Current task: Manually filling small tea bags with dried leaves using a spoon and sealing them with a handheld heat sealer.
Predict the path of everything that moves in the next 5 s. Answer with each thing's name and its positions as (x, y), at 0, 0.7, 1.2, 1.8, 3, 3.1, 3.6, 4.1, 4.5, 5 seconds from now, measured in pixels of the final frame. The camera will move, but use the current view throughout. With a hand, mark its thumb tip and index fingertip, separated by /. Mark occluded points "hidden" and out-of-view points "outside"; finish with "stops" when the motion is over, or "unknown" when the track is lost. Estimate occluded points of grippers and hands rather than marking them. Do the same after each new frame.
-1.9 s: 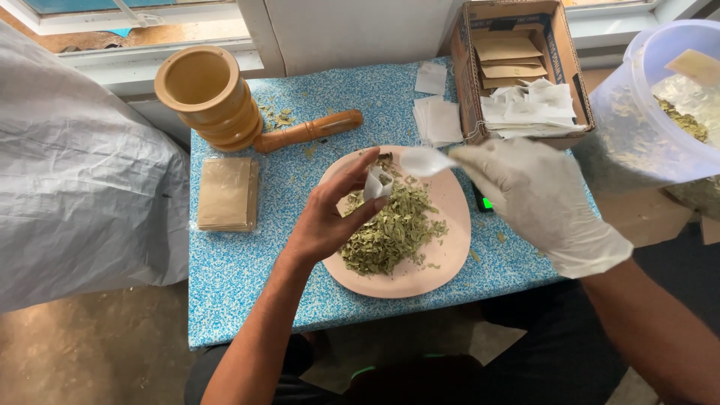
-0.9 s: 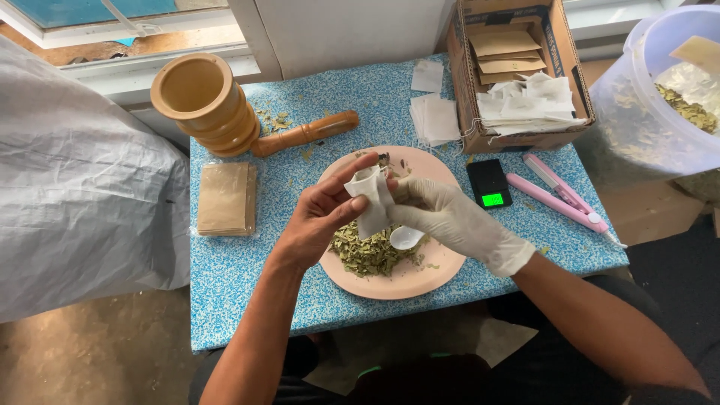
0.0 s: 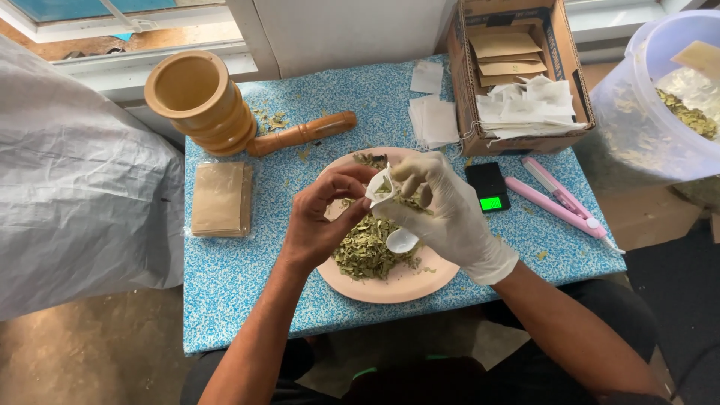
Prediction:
white tea bag with leaves: (381, 189) (376, 195) (384, 196) (387, 193) (367, 178) (371, 177) (453, 170) (478, 178) stops
left hand: (375, 201)/(366, 196) (374, 206)/(358, 186) (381, 208)/(364, 181) (377, 203)/(364, 160) (370, 188)/(369, 181) (365, 188)/(371, 182) (371, 196)/(358, 154) (317, 207)/(304, 184) (315, 223)/(309, 190) (313, 219)/(304, 187)
right hand: (378, 207)/(394, 174) (399, 190)/(394, 164) (402, 182)/(388, 181) (408, 178)/(402, 137) (382, 206)/(390, 167) (387, 199)/(392, 171) (470, 177)/(471, 166) (497, 183)/(499, 176) (492, 180)/(496, 174) (515, 164)/(512, 147)

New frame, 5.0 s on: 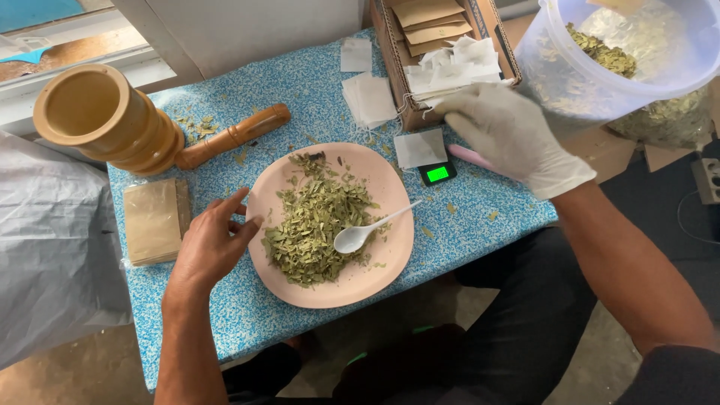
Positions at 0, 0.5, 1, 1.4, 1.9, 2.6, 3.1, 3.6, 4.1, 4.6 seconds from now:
white tea bag with leaves: (420, 149) (420, 149) (420, 149) (412, 152) (407, 153) (417, 151) (417, 151) (408, 143) (377, 169) (344, 223)
left hand: (258, 221)/(244, 190) (238, 184)/(232, 163) (227, 174)/(229, 157) (228, 172)/(231, 157) (228, 173)/(232, 156) (233, 176)/(234, 158) (236, 179)/(239, 161) (236, 179)/(238, 159) (315, 201)/(321, 173) (333, 220)/(355, 186)
right hand: (448, 129)/(442, 113) (474, 129)/(478, 126) (445, 138)/(439, 126) (420, 153)/(414, 135) (412, 157)/(406, 133) (479, 168)/(482, 131) (422, 174)/(416, 143) (408, 168)/(415, 155) (395, 143)/(393, 131) (343, 196)/(337, 186)

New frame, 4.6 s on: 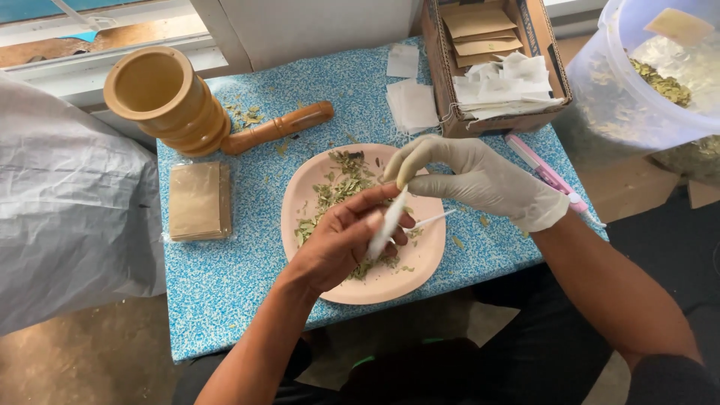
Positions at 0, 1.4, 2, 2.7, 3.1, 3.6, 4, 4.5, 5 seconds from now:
white tea bag with leaves: (389, 222) (358, 178) (355, 182) (362, 177) (362, 189) (354, 201) (356, 198) (357, 198) (363, 189)
pink handheld heat sealer: (544, 172) (483, 176) (375, 167) (380, 163) (381, 178) (375, 190) (376, 186) (377, 185) (383, 174)
left hand: (377, 218)/(399, 187) (344, 186)/(346, 175) (339, 184)/(342, 171) (345, 184)/(347, 167) (312, 169)/(339, 163) (316, 171)/(328, 168) (314, 169)/(324, 172) (299, 161)/(332, 162) (336, 205)/(349, 170)
right hand: (394, 195)/(388, 185) (493, 191)/(474, 163) (386, 185)/(371, 150) (396, 182)/(379, 151) (398, 192)/(382, 166) (388, 201)/(371, 176) (392, 200)/(373, 171) (394, 198)/(376, 171) (398, 190)/(381, 162)

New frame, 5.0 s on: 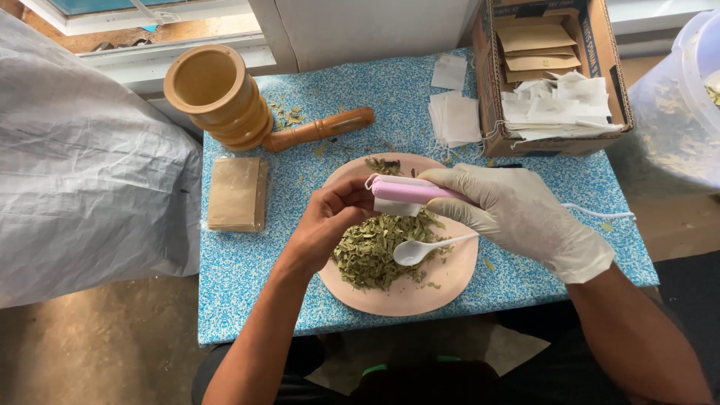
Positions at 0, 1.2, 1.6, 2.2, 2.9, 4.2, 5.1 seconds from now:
left hand: (368, 215)/(384, 181) (389, 221)/(398, 193) (390, 206)/(396, 198) stops
right hand: (434, 209)/(418, 177) (432, 202)/(417, 176) (422, 189)/(412, 165) (434, 190)/(422, 177) (421, 190)/(414, 160) stops

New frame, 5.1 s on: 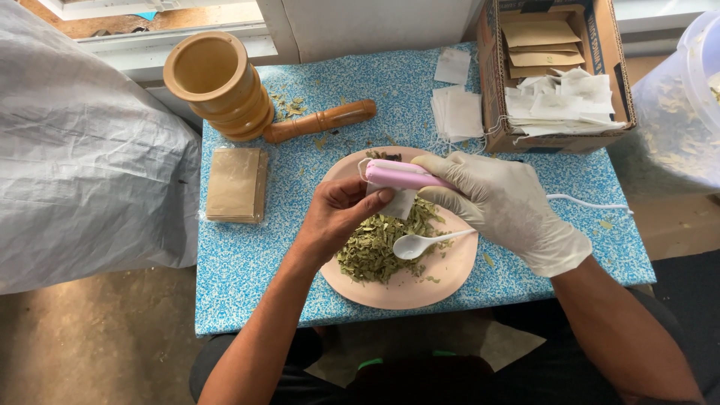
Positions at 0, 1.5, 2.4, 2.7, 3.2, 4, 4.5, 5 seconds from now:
white tea bag with leaves: (393, 196) (394, 196) (394, 195) (394, 196) (373, 172) (350, 161) (354, 162) (363, 170)
pink handheld heat sealer: (413, 175) (415, 183) (413, 184) (413, 186) (435, 182) (566, 195) (573, 194) (586, 207)
left hand: (394, 196)/(399, 189) (391, 202)/(394, 186) (390, 201)/(395, 183) (390, 201)/(395, 182) (370, 189)/(378, 170) (347, 176)/(355, 168) (351, 176)/(354, 177) (359, 184)/(367, 173)
right hand: (427, 187)/(416, 151) (420, 188)/(411, 163) (425, 187)/(415, 166) (426, 187)/(415, 165) (450, 188)/(429, 152) (564, 207)/(573, 182) (570, 210)/(584, 183) (568, 206)/(596, 186)

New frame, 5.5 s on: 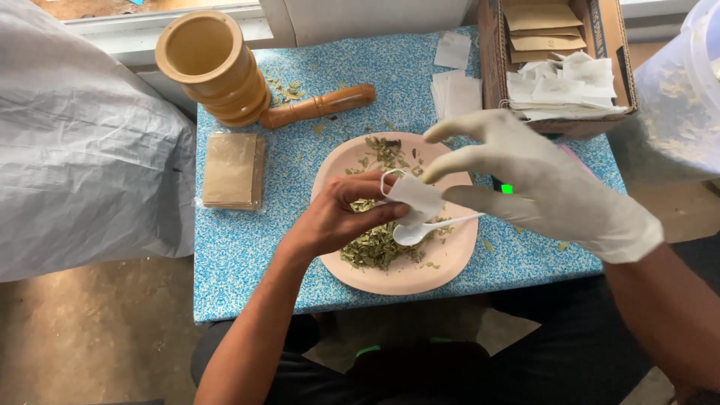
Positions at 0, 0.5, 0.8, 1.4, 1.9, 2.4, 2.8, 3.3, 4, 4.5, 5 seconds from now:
white tea bag with leaves: (414, 197) (410, 195) (409, 194) (412, 192) (560, 42) (539, 80) hidden hidden hidden hidden hidden
empty white tea bag: hidden hidden hidden (460, 100) (460, 100) (460, 100) (460, 100) (460, 100) (457, 105) (451, 75) (402, 193)
left hand: (405, 212)/(417, 203) (405, 212)/(415, 207) (404, 208)/(406, 211) (404, 203)/(409, 195) (367, 165)/(376, 158) (356, 158)/(365, 151) (349, 155)/(357, 148) (339, 152)/(348, 144) (340, 152)/(349, 142) (348, 156)/(354, 146) (395, 191)/(400, 167)
right hand: (444, 201)/(422, 191) (404, 202)/(382, 178) (408, 202)/(394, 177) (412, 180)/(406, 173) (569, 29)/(574, 22) (531, 73)/(541, 83) (507, 58)/(512, 63) (482, 99)/(474, 99) (470, 99)/(486, 112) (455, 65)/(475, 73) (383, 176)/(395, 186)

